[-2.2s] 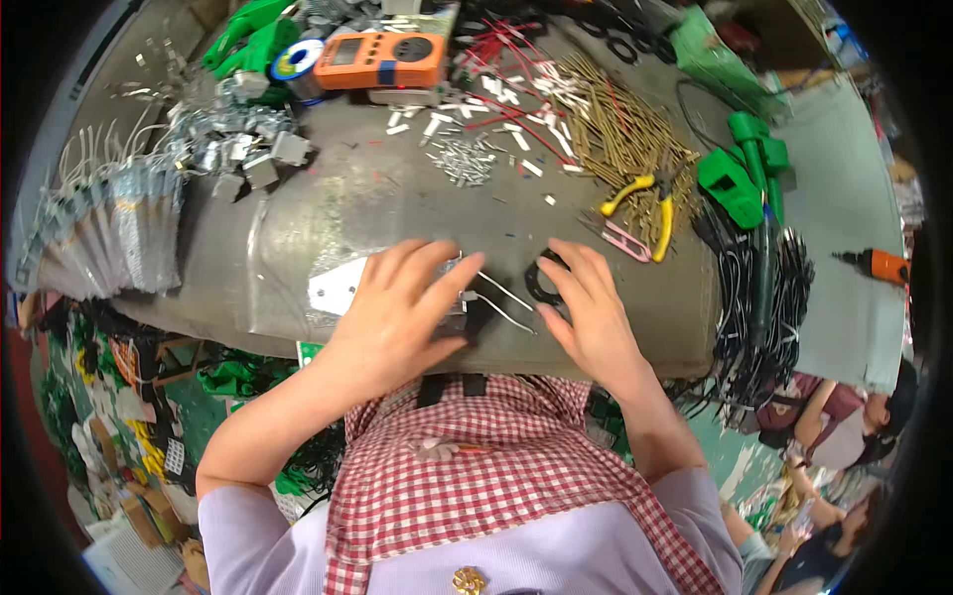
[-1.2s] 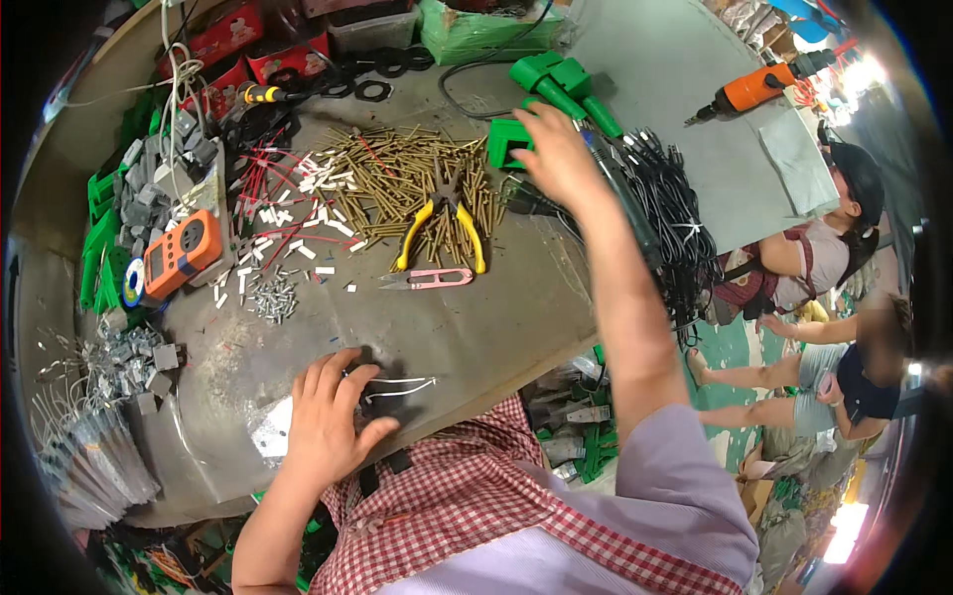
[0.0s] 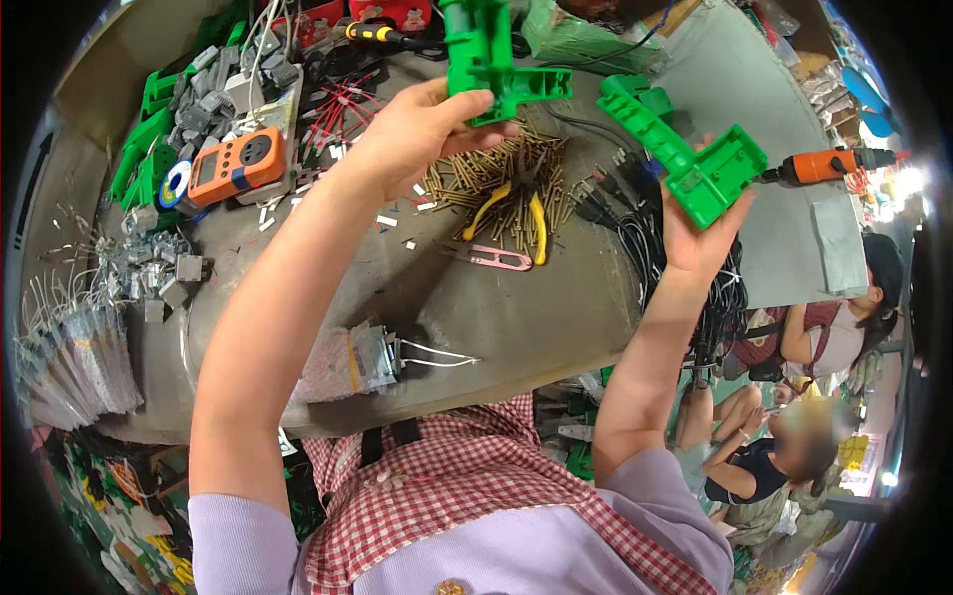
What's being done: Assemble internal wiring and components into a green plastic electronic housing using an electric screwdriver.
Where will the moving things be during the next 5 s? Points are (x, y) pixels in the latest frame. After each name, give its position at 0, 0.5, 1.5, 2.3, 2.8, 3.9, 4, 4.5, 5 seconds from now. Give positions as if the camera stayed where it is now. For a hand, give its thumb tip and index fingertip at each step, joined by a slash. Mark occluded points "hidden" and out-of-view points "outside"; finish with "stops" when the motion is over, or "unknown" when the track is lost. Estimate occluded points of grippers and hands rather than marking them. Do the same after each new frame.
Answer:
bubble-wrapped heating plate with white leads: (343, 363) (343, 363) (343, 363) (343, 363) (343, 363) (343, 363) (287, 373) (285, 373) (290, 367)
green plastic housing half: (694, 164) (347, 200) (333, 261) (334, 277) (322, 282) (407, 229) (415, 307) (417, 306) (415, 317)
green plastic housing half: (491, 71) (465, 111) stops
long brass screw: hidden hidden (468, 277) (438, 265) (366, 279) hidden hidden hidden hidden
left hand: (495, 97)/(503, 100) (367, 267)/(338, 198) (307, 298)/(316, 265) (347, 316)/(316, 276) (346, 310)/(322, 277) (390, 362)/(382, 287) (411, 391)/(402, 316) (403, 373)/(382, 305) (402, 373)/(377, 314)
right hand: (737, 188)/(713, 143) (531, 199)/(529, 168) (428, 268)/(422, 241) (396, 279)/(393, 270) (400, 291)/(394, 276) (486, 290)/(441, 238) (484, 340)/(437, 295) (490, 325)/(456, 288) (493, 320)/(474, 282)

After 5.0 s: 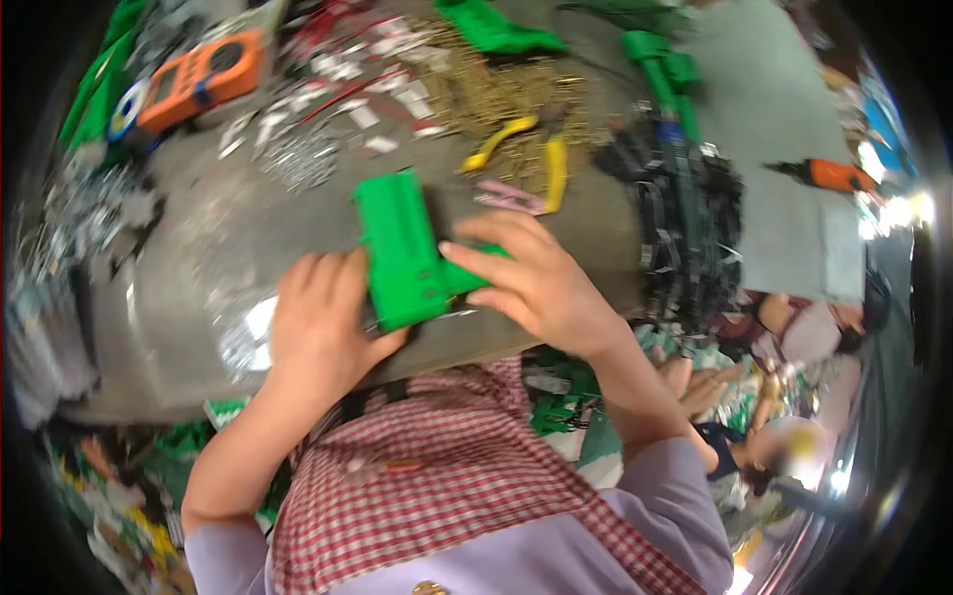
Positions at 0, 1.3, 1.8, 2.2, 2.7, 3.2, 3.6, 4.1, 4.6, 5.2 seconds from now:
bubble-wrapped heating plate with white leads: (256, 323) (244, 330) (239, 326) (239, 325) (239, 326) (249, 330) (232, 312) (234, 312) (343, 301) (285, 318)
black gasket ring: hidden (353, 333) (344, 334) (344, 334) (350, 334) (363, 318) hidden hidden hidden (346, 301)
green plastic housing half: (410, 260) (419, 290) (414, 289) (414, 290) (409, 291) (405, 285) (408, 284) (405, 282) (402, 281) (350, 289)
dark green electric screwdriver: (682, 216) (599, 231) (598, 249) (595, 251) (592, 247) (595, 239) (606, 268) (599, 275) (600, 282) (620, 236)
left hand: (388, 325)/(364, 255) (376, 343)/(363, 275) (371, 343)/(355, 273) (372, 342)/(357, 276) (376, 342)/(354, 274) (405, 346)/(361, 270) (377, 335)/(344, 277) (379, 332)/(351, 270) (387, 332)/(358, 256) (210, 410)/(213, 408)
right hand: (499, 269)/(484, 223) (647, 205)/(625, 180) (644, 227)/(620, 197) (643, 229)/(620, 198) (644, 228)/(622, 200) (655, 226)/(633, 187) (667, 252)/(643, 204) (656, 272)/(642, 226) (661, 281)/(645, 236) (549, 184)/(553, 146)

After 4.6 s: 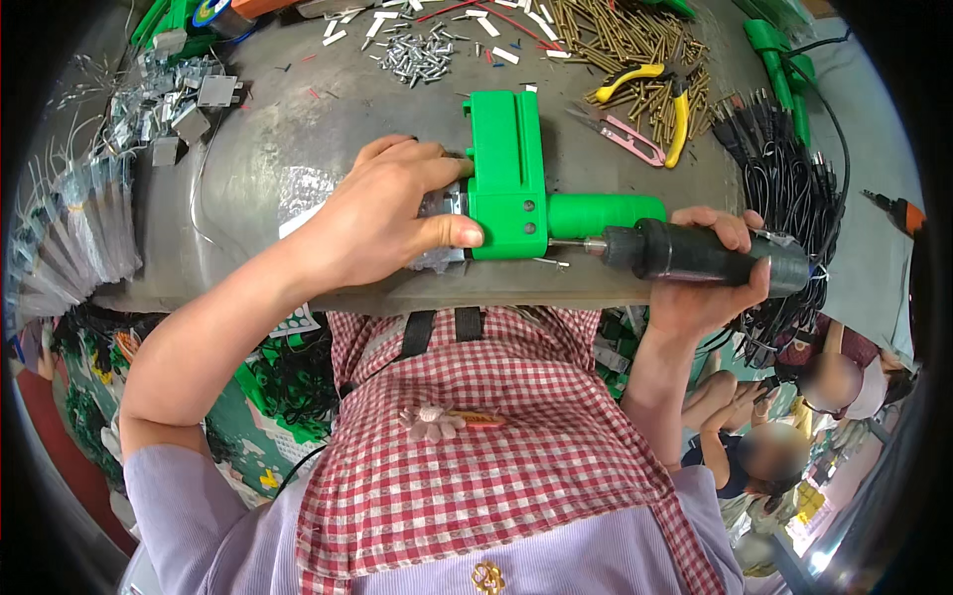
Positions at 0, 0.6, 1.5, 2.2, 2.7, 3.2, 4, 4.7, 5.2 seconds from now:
bubble-wrapped heating plate with white leads: (435, 213) (366, 220) (366, 220) (353, 224) (355, 184) (337, 218) (328, 213) (329, 207) (347, 221)
black gasket ring: hidden (445, 205) (445, 205) (422, 192) (426, 169) (449, 212) (447, 212) (444, 207) (437, 205)
green plastic housing half: (514, 193) (458, 185) (458, 185) (442, 151) (492, 183) (500, 223) stops
dark green electric screwdriver: (703, 256) (728, 215) (755, 161) stops
left hand: (482, 250)/(460, 168) (260, 311)/(263, 309) (282, 322)/(282, 313) (317, 267)/(291, 226) (381, 244)/(379, 197) (415, 261)/(412, 211) (421, 258)/(413, 212) (423, 264)/(407, 204) (501, 90)/(503, 58)
right hand: (766, 270)/(757, 219) (673, 138)/(680, 101) (283, 326)/(277, 311) (526, 92)/(534, 80) (566, 175)/(555, 132) outside outside (524, 10)/(542, 9) (510, 14)/(527, 9)

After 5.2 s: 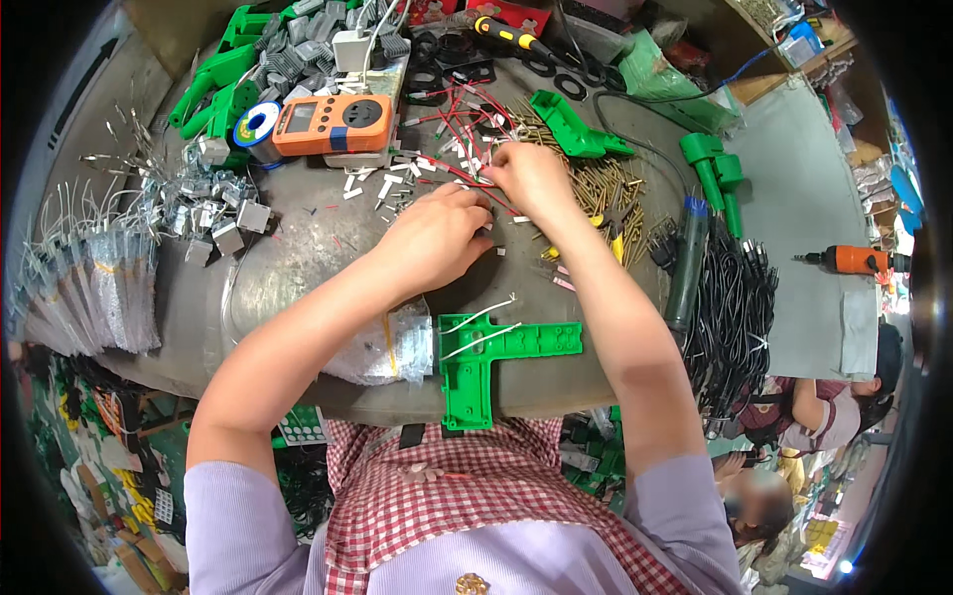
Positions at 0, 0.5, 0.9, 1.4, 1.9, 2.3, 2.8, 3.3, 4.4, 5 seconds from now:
bubble-wrapped heating plate with white leads: (380, 348) (380, 348) (380, 348) (380, 348) (331, 347) (326, 344) (325, 347) (321, 348) (301, 340) (341, 341)
green plastic housing half: (479, 354) (479, 354) (479, 354) (479, 354) (471, 370) (467, 369) (463, 367) (469, 366) (490, 346) (458, 388)
indicator light with red wires: hidden (522, 218) (480, 290) (565, 318) (506, 349) (476, 362) (507, 333) (534, 329) (468, 403) (372, 428)
left hand: (479, 247)/(481, 219) (485, 211)/(504, 180) (430, 306)/(424, 293) (410, 422)/(407, 405) (441, 335)/(447, 327) (441, 338)/(447, 327) (445, 332)/(448, 324) (444, 331)/(448, 323) (452, 362)/(431, 294) (437, 395)/(436, 340)
right hand: (487, 173)/(500, 167) (536, 234)/(542, 226) (529, 305)/(534, 292) (545, 340)/(536, 329) (492, 359)/(494, 347) (495, 359)/(497, 349) (514, 340)/(503, 329) (501, 336)/(503, 322) (565, 355)/(555, 322) (515, 430)/(503, 403)

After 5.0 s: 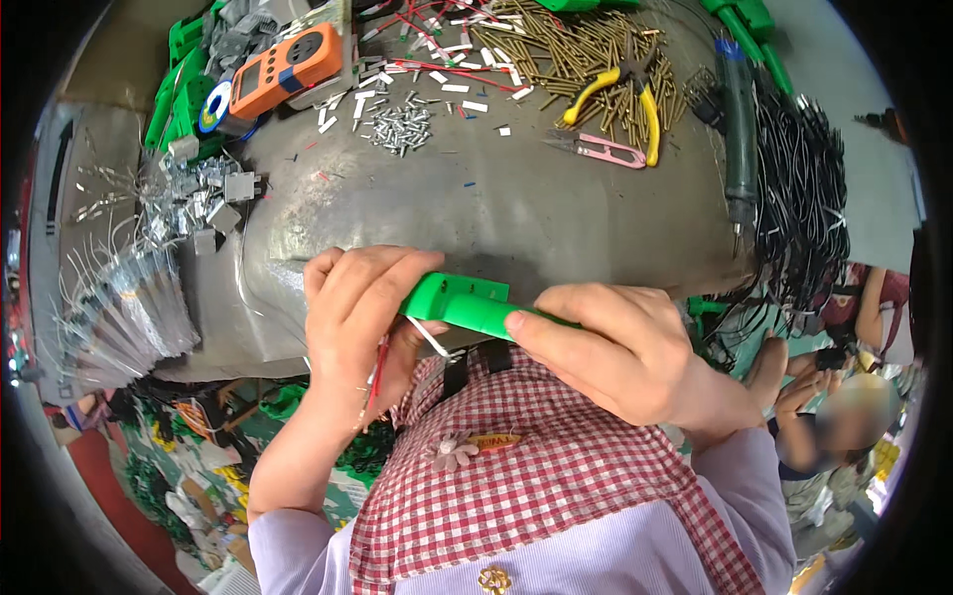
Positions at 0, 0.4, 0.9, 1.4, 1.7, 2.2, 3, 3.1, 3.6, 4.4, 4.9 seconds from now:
bubble-wrapped heating plate with white leads: (295, 283) (319, 293) (345, 304) (349, 304) (345, 306) (361, 306) (421, 308) (420, 310) (421, 310) (407, 297) (407, 297)
green plastic housing half: (469, 305) (457, 279) (520, 264) (521, 296) (518, 288) (525, 292) (520, 281) stops
indicator light with red wires: (375, 372) (392, 374) (474, 233) (480, 240) (507, 235) (557, 250) (557, 238) (561, 239) (557, 235) (551, 228) hidden
left hand: (451, 318)/(431, 252) (448, 289)/(433, 231) (473, 225)/(471, 219) (475, 217)/(472, 209) (476, 220)/(472, 211) (492, 270)/(479, 252) (467, 212)/(473, 201) (470, 209)/(474, 197) (480, 204)/(478, 197) (427, 225)/(449, 198) (432, 220)/(434, 212)
right hand: (550, 350)/(522, 316) (540, 322)/(523, 291) (567, 216)/(570, 203) (511, 255)/(520, 236) (518, 251)/(525, 231) (519, 248)/(521, 233) (492, 228)/(502, 218) (491, 225)/(501, 220) (492, 220)/(503, 221) (484, 230)/(489, 218) (477, 229)/(483, 220)

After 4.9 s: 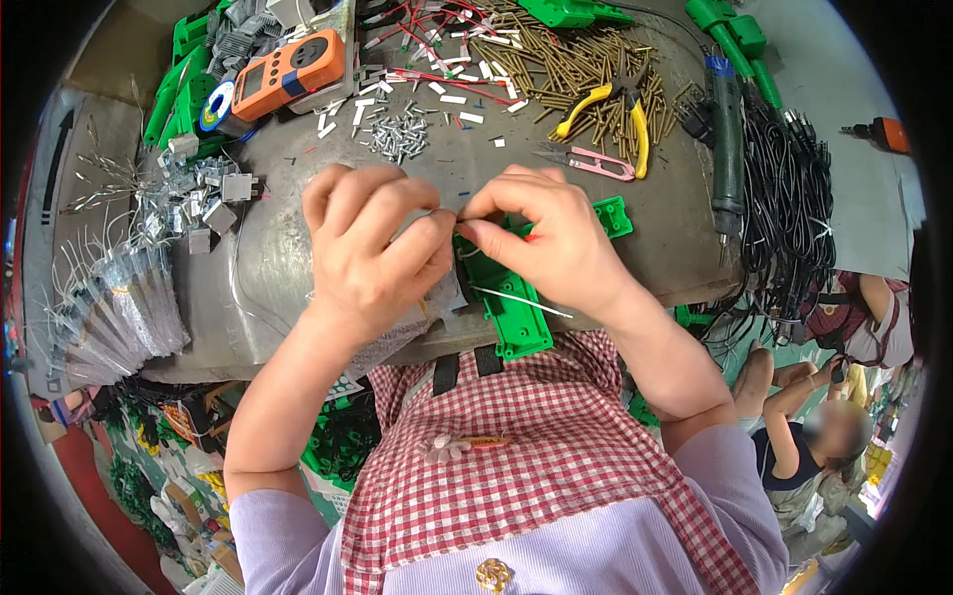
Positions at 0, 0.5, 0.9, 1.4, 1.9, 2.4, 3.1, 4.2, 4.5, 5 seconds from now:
bubble-wrapped heating plate with white leads: (405, 321) (405, 321) (405, 321) (405, 321) (405, 321) (405, 321) (405, 321) (405, 321) (412, 305) (407, 295)
black gasket ring: (465, 283) (465, 283) (465, 283) (465, 283) (465, 283) (465, 283) (465, 283) (465, 283) (453, 285) (440, 288)
indicator light with red wires: hidden hidden hidden hidden hidden hidden (537, 240) (478, 256) (463, 260) (485, 271)
small white sleeve: hidden hidden hidden hidden hidden (473, 120) (412, 218) (454, 231) (441, 237) (426, 244)
left hand: (429, 225)/(432, 217) (451, 231)/(432, 223) (443, 231)/(427, 229) (437, 235)/(436, 232) (442, 235)/(428, 236) (475, 119)/(470, 110) (405, 220)/(406, 210) (426, 234)/(430, 220) (401, 235)/(391, 252) (384, 337)/(396, 243)
right hand: (472, 236)/(478, 227) (467, 243)/(476, 232) (469, 239)/(476, 228) (464, 243)/(473, 232) (467, 237)/(478, 230) (475, 230)/(471, 218) (466, 233)/(475, 225) (464, 246)/(467, 229) (460, 247)/(477, 237) (772, 197)/(774, 199)

